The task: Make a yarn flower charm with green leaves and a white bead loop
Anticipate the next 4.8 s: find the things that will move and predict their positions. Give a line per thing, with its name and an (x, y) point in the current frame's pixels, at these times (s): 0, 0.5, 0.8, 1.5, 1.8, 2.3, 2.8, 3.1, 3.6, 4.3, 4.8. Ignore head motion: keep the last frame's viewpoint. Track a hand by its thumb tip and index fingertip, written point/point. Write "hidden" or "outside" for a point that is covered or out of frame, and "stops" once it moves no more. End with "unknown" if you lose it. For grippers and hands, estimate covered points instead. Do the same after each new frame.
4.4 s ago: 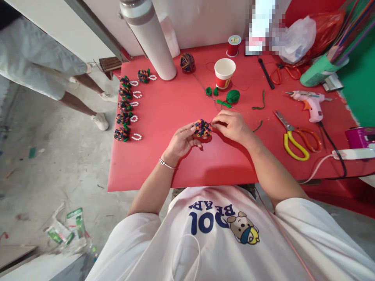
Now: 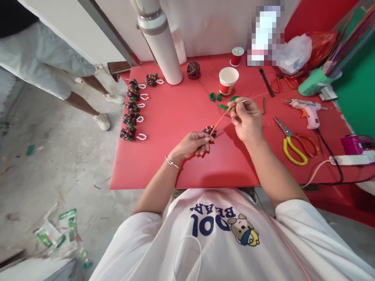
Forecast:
multicolored yarn flower with yarn tail: (210, 133) (206, 130) (204, 130) (208, 136) (208, 137) (206, 140) (206, 136) (207, 136) (207, 139) (206, 135) (207, 134)
thin metal yarn needle: (248, 99) (276, 81) (283, 80) (214, 114) (218, 123) (218, 123) (218, 123) (218, 123) hidden hidden hidden
left hand: (214, 138)/(213, 142) (215, 136)/(213, 137) (213, 133)/(212, 136) (211, 131)/(207, 140) (210, 131)/(205, 142) (213, 141)/(206, 142) (204, 136)/(205, 138) (205, 136)/(203, 138) (206, 136)/(207, 136) (202, 130)/(198, 135) (196, 132)/(191, 137)
right hand: (236, 100)/(232, 100) (257, 87)/(250, 96) (278, 75)/(266, 86) (219, 121)/(218, 121) (215, 134)/(209, 124) (207, 139)/(205, 140) (207, 136)/(207, 138) (207, 135)/(206, 137) (208, 133)/(206, 135) (210, 131)/(210, 133) (214, 128)/(214, 132)

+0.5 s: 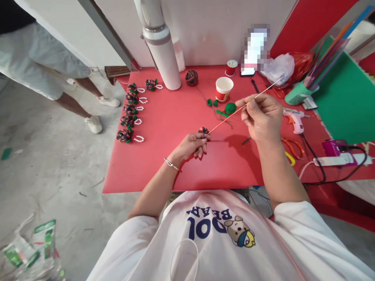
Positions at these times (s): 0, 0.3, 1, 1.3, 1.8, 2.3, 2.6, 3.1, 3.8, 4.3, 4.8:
multicolored yarn flower with yarn tail: (203, 133) (202, 133) (206, 139) (206, 140) (203, 143) (203, 139) (204, 139) (204, 142) (203, 138) (204, 137) (207, 141)
thin metal yarn needle: (265, 91) (270, 91) (212, 117) (217, 125) (217, 125) (217, 125) (217, 125) hidden hidden hidden hidden
left hand: (212, 139)/(210, 140) (210, 136)/(209, 139) (208, 134)/(204, 143) (207, 134)/(202, 144) (210, 143)/(203, 145) (202, 139)/(202, 141) (203, 139)/(200, 141) (203, 139)/(204, 139) (200, 133)/(195, 138) (194, 135)/(189, 140) (210, 140)/(205, 139)
right hand: (249, 95)/(243, 102) (267, 86)/(257, 94) (216, 125)/(214, 125) (212, 137)/(206, 127) (204, 141)/(203, 143) (205, 139)/(204, 141) (205, 138)/(204, 140) (206, 136)/(203, 138) (208, 134)/(207, 137) (211, 132)/(211, 135) (206, 136)/(204, 139)

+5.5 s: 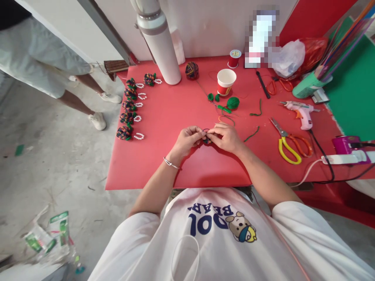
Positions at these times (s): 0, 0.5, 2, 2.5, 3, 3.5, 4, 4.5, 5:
multicolored yarn flower with yarn tail: (206, 138) (208, 138) (211, 138) (208, 140) (206, 142) (213, 140) (214, 139) (215, 142) (219, 144)
left hand: (209, 132)/(202, 136) (206, 136)/(204, 135) (211, 133)/(205, 133) (210, 132)/(204, 132) (211, 132)/(204, 132) (213, 137)/(212, 135) (207, 139)/(202, 145) (208, 142)/(223, 133) (214, 139)/(218, 138)
right hand: (207, 134)/(206, 137) (209, 134)/(205, 135) (215, 128)/(214, 128) (212, 133)/(211, 134) (209, 135)/(208, 137) (214, 135)/(215, 137) (221, 133)/(223, 135) (221, 145)/(224, 145) (224, 142)/(227, 143)

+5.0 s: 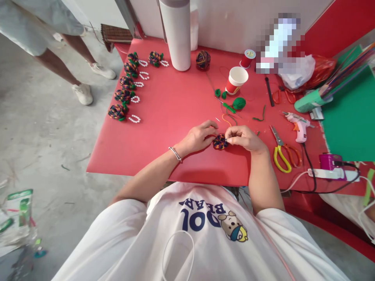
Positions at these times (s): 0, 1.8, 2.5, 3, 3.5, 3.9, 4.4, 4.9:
multicolored yarn flower with yarn tail: (220, 142) (225, 141) (219, 126) (225, 123) (241, 115) (229, 122) (226, 110) (223, 110)
left hand: (215, 136)/(219, 136) (223, 140)/(219, 141) (221, 132)/(213, 136) (225, 136)/(214, 144) (216, 128)/(212, 126) (230, 117)/(224, 120) (226, 110)/(218, 113) (223, 101)/(215, 110)
right hand: (227, 141)/(229, 142) (226, 129)/(226, 130) (214, 139)/(214, 129) (217, 128)/(220, 133) (234, 117)/(234, 121) (221, 124)/(221, 126) (230, 114)/(232, 108) (229, 112)/(229, 106)

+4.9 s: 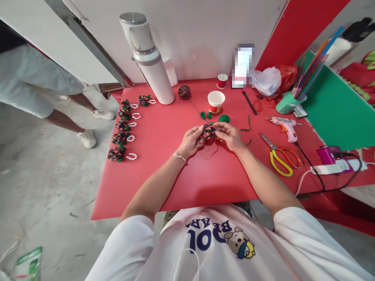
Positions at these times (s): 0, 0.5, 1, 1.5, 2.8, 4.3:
left hand: (206, 124)/(202, 133) (207, 126)/(203, 132) (207, 125)/(203, 134) (212, 137)/(207, 130) (208, 134)/(202, 131) (210, 134)/(202, 132)

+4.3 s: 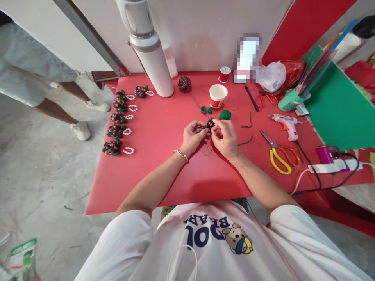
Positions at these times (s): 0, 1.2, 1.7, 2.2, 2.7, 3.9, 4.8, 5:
multicolored yarn flower with yarn tail: (210, 125) (212, 126) (212, 131) (211, 131) (210, 132) (215, 135) (192, 133) (189, 130)
left hand: (211, 129)/(203, 127) (208, 128)/(200, 124) (211, 130)/(204, 127) (211, 132)/(206, 127) (211, 127)/(207, 123) (216, 143)/(214, 140) (198, 139)/(191, 143) (194, 136)/(188, 139)
right hand: (215, 129)/(211, 119) (218, 123)/(220, 122) (215, 129)/(214, 125) (216, 130)/(214, 125) (217, 132)/(213, 122) (216, 128)/(216, 132) (234, 121)/(234, 124) (234, 125)/(236, 127)

